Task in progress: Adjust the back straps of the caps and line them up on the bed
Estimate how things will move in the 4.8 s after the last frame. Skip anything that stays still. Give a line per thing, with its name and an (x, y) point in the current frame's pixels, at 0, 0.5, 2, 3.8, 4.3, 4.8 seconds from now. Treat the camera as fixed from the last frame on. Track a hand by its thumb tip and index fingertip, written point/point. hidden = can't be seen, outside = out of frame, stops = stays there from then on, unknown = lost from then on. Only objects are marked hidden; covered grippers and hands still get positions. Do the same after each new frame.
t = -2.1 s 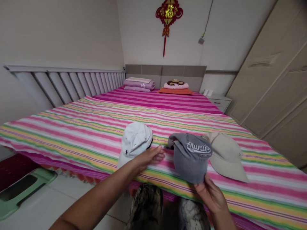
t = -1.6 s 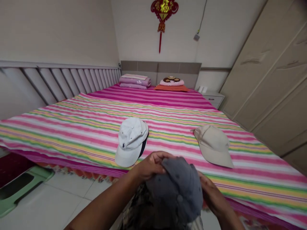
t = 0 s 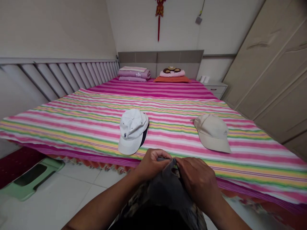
gray baseball cap with white lettering: (168, 188) (169, 188) (168, 188) (135, 129) stops
beige baseball cap: (212, 132) (212, 132) (212, 132) (212, 132) (190, 135) (177, 176)
left hand: (174, 161)/(173, 161) (173, 159)/(172, 159) (166, 159)/(165, 158) (137, 126)/(133, 117) (161, 128)/(168, 134) (171, 159)/(178, 156)

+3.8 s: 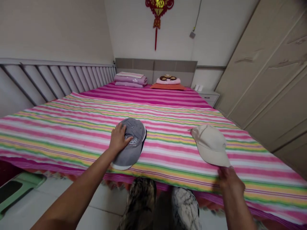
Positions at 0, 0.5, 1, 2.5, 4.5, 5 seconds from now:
beige baseball cap: (211, 144) (190, 150) (187, 225) outside (127, 142) (128, 141)
left hand: (133, 138)/(129, 128) (160, 142)/(168, 148) (176, 193)/(183, 184) (147, 185)/(154, 188) unknown

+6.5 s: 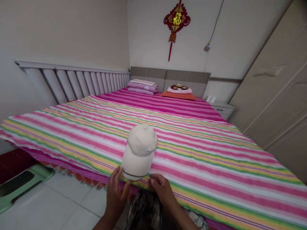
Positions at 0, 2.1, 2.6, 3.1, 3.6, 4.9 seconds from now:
beige baseball cap: (141, 149) (140, 147) (162, 161) (177, 211) outside outside
left hand: (130, 180)/(126, 170) (131, 166)/(128, 166) (148, 199)/(152, 190) (143, 186)/(148, 182) (157, 195)/(160, 190) (179, 211)/(177, 192)
right hand: (151, 180)/(150, 178) (152, 160)/(153, 163) (191, 153)/(179, 152) (205, 189)/(196, 181) outside/(195, 222) (223, 208)/(211, 207)

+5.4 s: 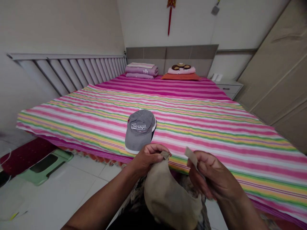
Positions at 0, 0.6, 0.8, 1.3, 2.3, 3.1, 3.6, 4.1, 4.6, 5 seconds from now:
beige baseball cap: (170, 198) (166, 192) (165, 191) (164, 191) (165, 194) (164, 194) (163, 193) (162, 195) stops
left hand: (163, 157)/(167, 152) (158, 153)/(162, 146) (158, 152)/(162, 146) (158, 153)/(162, 147) (163, 158)/(166, 149) (162, 158)/(163, 151) (162, 159)/(163, 152) (160, 164)/(163, 155) (161, 169)/(163, 159) (163, 171)/(165, 159)
right hand: (198, 162)/(192, 169) (175, 152)/(177, 159) (174, 152)/(177, 160) (170, 153)/(173, 160) (168, 153)/(173, 163) (167, 156)/(170, 162) (170, 159)/(172, 165) (170, 162)/(171, 168) (167, 163)/(171, 168) (166, 160)/(171, 168)

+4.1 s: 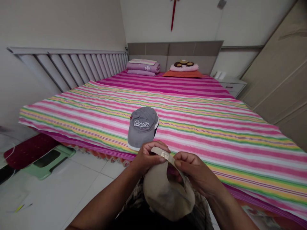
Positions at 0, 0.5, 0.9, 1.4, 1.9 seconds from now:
left hand: (165, 161)/(167, 152) (166, 166)/(168, 156) (168, 168)/(170, 156) (155, 153)/(170, 149) (168, 163)/(165, 166)

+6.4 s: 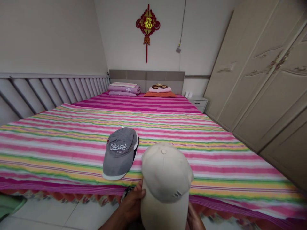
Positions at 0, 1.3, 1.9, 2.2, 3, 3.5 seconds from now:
beige baseball cap: (166, 182) (202, 149) (203, 141) (209, 139) (212, 149) (212, 149)
left hand: (146, 193)/(151, 181) (151, 199)/(155, 196) (148, 198)/(153, 195) (148, 201)/(154, 197) (144, 195)/(148, 190) (119, 177)/(122, 178)
right hand: (187, 202)/(174, 197) (218, 156)/(214, 156) (211, 159)/(214, 156) (218, 157)/(221, 154) (221, 170)/(225, 169) (174, 184)/(176, 183)

